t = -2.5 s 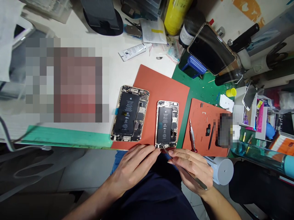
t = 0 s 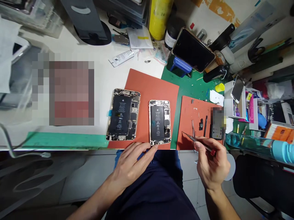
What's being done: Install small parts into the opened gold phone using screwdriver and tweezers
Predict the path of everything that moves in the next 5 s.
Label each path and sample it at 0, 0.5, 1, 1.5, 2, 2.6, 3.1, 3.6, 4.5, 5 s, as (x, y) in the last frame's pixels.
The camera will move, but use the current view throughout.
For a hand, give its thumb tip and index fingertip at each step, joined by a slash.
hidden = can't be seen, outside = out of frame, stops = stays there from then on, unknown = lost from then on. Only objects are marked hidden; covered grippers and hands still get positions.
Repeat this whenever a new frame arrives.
metal tweezers: (193, 132) (193, 132) (193, 132) (193, 132) (193, 132) (193, 132) (193, 132) (193, 132) (193, 126) (197, 142)
silver screwdriver with red cap: (199, 143) (176, 161) (170, 159) (169, 156) (169, 156) (170, 156) (176, 157) (190, 131) (176, 126) (176, 126)
right hand: (197, 146)/(205, 142) (176, 162)/(176, 161) (171, 158)/(170, 156) (169, 162)/(165, 164) (169, 161)/(166, 161) (169, 161)/(167, 159) (176, 160)/(176, 162) (189, 137)/(188, 138) (188, 133)/(188, 132) (195, 144)/(197, 139)

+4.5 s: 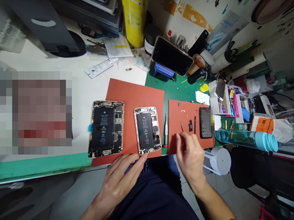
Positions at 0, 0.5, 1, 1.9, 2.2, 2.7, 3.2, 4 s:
metal tweezers: (182, 128) (187, 145) (170, 159) (167, 160) (166, 161) (166, 164) (185, 153) (178, 132)
left hand: (140, 161)/(146, 156) (140, 162)/(145, 158) (139, 164)/(145, 158) (141, 163)/(146, 157) (142, 163)/(146, 156) (142, 162)/(147, 157) (139, 162)/(146, 164) (140, 160)/(147, 163)
right hand: (178, 137)/(178, 135) (186, 147)/(187, 141) (165, 159)/(160, 158) (166, 159)/(157, 159) (167, 160)/(156, 161) (167, 162)/(154, 163) (183, 158)/(179, 153) (168, 140)/(168, 143)

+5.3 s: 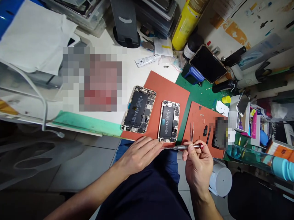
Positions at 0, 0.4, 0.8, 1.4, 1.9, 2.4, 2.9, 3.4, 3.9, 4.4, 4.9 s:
silver screwdriver with red cap: (183, 147) (181, 147) (182, 146) (189, 153) (180, 154) (178, 152) (175, 150) (172, 149) (174, 150) (174, 151) (172, 148)
right hand: (190, 144)/(194, 146) (188, 143)/(192, 146) (188, 143)/(192, 147) (194, 155)/(202, 155) (182, 160)/(187, 162) (182, 158)/(184, 159) (179, 155)/(177, 155) (174, 154)/(172, 157) (177, 159)/(172, 157) (177, 159)/(172, 157) (174, 152)/(173, 161)

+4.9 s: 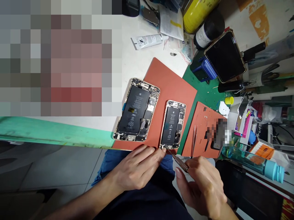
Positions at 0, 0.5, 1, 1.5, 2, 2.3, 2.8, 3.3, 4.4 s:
silver screwdriver with red cap: (184, 166) (181, 164) (215, 162) (218, 136) (204, 159) (193, 163) (193, 163) (193, 164) (187, 166)
left hand: (158, 161)/(166, 156) (159, 160)/(166, 154) (152, 159)/(162, 156) (148, 158)/(161, 159) (166, 156)/(170, 155) (164, 157)/(170, 158) (163, 157)/(172, 158) (164, 158)/(171, 159) (153, 160)/(165, 154)
right hand: (182, 166)/(183, 179) (181, 167)/(179, 172) (214, 164)/(231, 167) (220, 137)/(223, 138) (207, 161)/(217, 161) (194, 167)/(203, 165) (194, 167)/(203, 165) (192, 169)/(201, 166) (185, 169)/(189, 171)

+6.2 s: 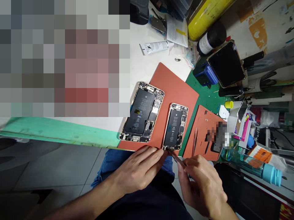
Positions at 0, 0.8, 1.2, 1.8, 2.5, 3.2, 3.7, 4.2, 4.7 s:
silver screwdriver with red cap: (181, 163) (179, 163) (179, 163) (178, 163) (179, 162) (189, 169) (190, 169) (189, 169) (185, 166)
right hand: (183, 166)/(182, 172) (180, 167)/(178, 174) (182, 165)/(181, 172) (181, 164)/(179, 171) (182, 161)/(179, 172) (189, 165)/(193, 172) (186, 163)/(190, 172) (186, 163)/(190, 173) (182, 169)/(182, 172)

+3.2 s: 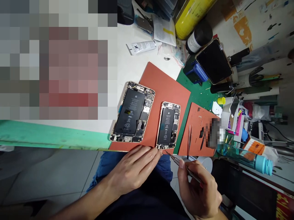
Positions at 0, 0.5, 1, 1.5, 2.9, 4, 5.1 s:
silver screwdriver with red cap: (183, 166) (183, 166) (183, 165) (179, 163) (177, 163) (179, 163) (176, 159)
right hand: (183, 161)/(186, 168) (180, 160)/(184, 168) (180, 159)/(183, 169) (176, 166)/(175, 169) (177, 162)/(176, 171) (178, 159)/(178, 167) (176, 159)/(175, 164)

